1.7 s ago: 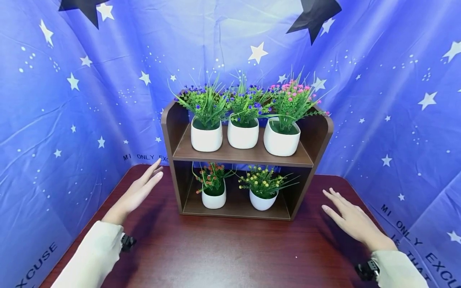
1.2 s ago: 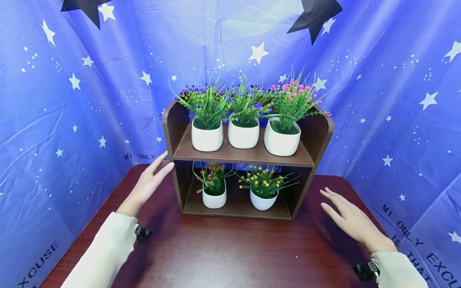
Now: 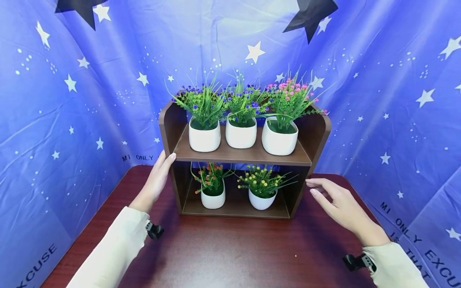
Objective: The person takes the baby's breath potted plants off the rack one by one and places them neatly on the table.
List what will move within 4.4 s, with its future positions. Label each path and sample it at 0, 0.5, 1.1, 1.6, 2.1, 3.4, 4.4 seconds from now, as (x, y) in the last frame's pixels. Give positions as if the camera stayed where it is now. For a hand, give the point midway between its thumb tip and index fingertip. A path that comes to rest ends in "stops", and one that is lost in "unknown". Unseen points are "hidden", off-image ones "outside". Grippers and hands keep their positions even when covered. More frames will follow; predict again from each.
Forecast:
pink-flowered plant in white pot: (283, 122) (283, 122) (283, 122) (283, 122) (283, 122) (283, 123) (292, 129)
right hand: (314, 187) (307, 177) (300, 160) (296, 146) (293, 133) (289, 128) (297, 135)

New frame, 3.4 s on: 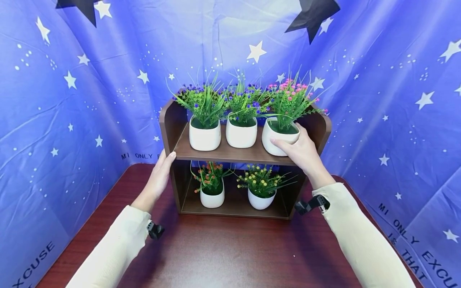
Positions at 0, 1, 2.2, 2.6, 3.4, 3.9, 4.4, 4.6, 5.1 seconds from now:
pink-flowered plant in white pot: (284, 123) (293, 129) (324, 148) (340, 159) (356, 171) (350, 180) (345, 187) (345, 188) (343, 191)
right hand: (289, 128) (298, 135) (330, 162) (347, 173) (364, 186) (358, 191) (352, 195) (351, 197) (345, 198)

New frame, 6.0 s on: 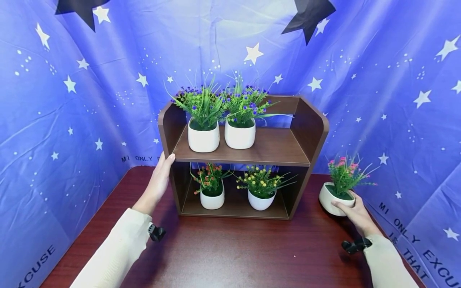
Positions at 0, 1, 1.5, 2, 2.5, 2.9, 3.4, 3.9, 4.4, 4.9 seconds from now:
right hand: (346, 196) (351, 199) (360, 195) (368, 185) (374, 171) (367, 161) (354, 160) (333, 163) (303, 160) (280, 145)

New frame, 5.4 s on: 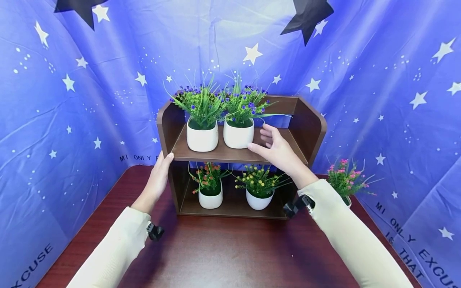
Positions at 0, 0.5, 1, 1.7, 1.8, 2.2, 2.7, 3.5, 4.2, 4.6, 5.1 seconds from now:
purple-flowered plant in white pot: (240, 118) (240, 118) (240, 118) (240, 118) (240, 118) (244, 119) (251, 122) (262, 130) (276, 136) (285, 142) (303, 155)
right hand: (261, 133) (250, 125) (244, 123) (244, 124) (245, 124) (249, 124) (257, 127) (270, 136) (285, 146) (291, 157) (303, 175)

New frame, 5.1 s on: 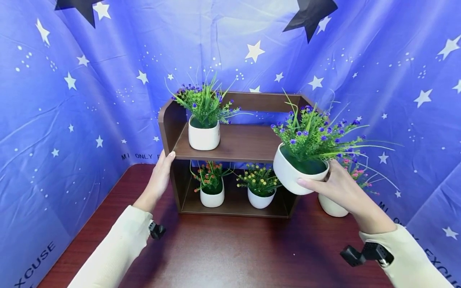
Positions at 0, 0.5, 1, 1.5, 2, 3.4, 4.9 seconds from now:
purple-flowered plant in white pot: (306, 154) (326, 166) (341, 185) (357, 202) (362, 213) (368, 228) (370, 227)
right hand: (305, 173) (324, 191) (339, 213) (356, 217) (363, 218) (371, 229) unknown

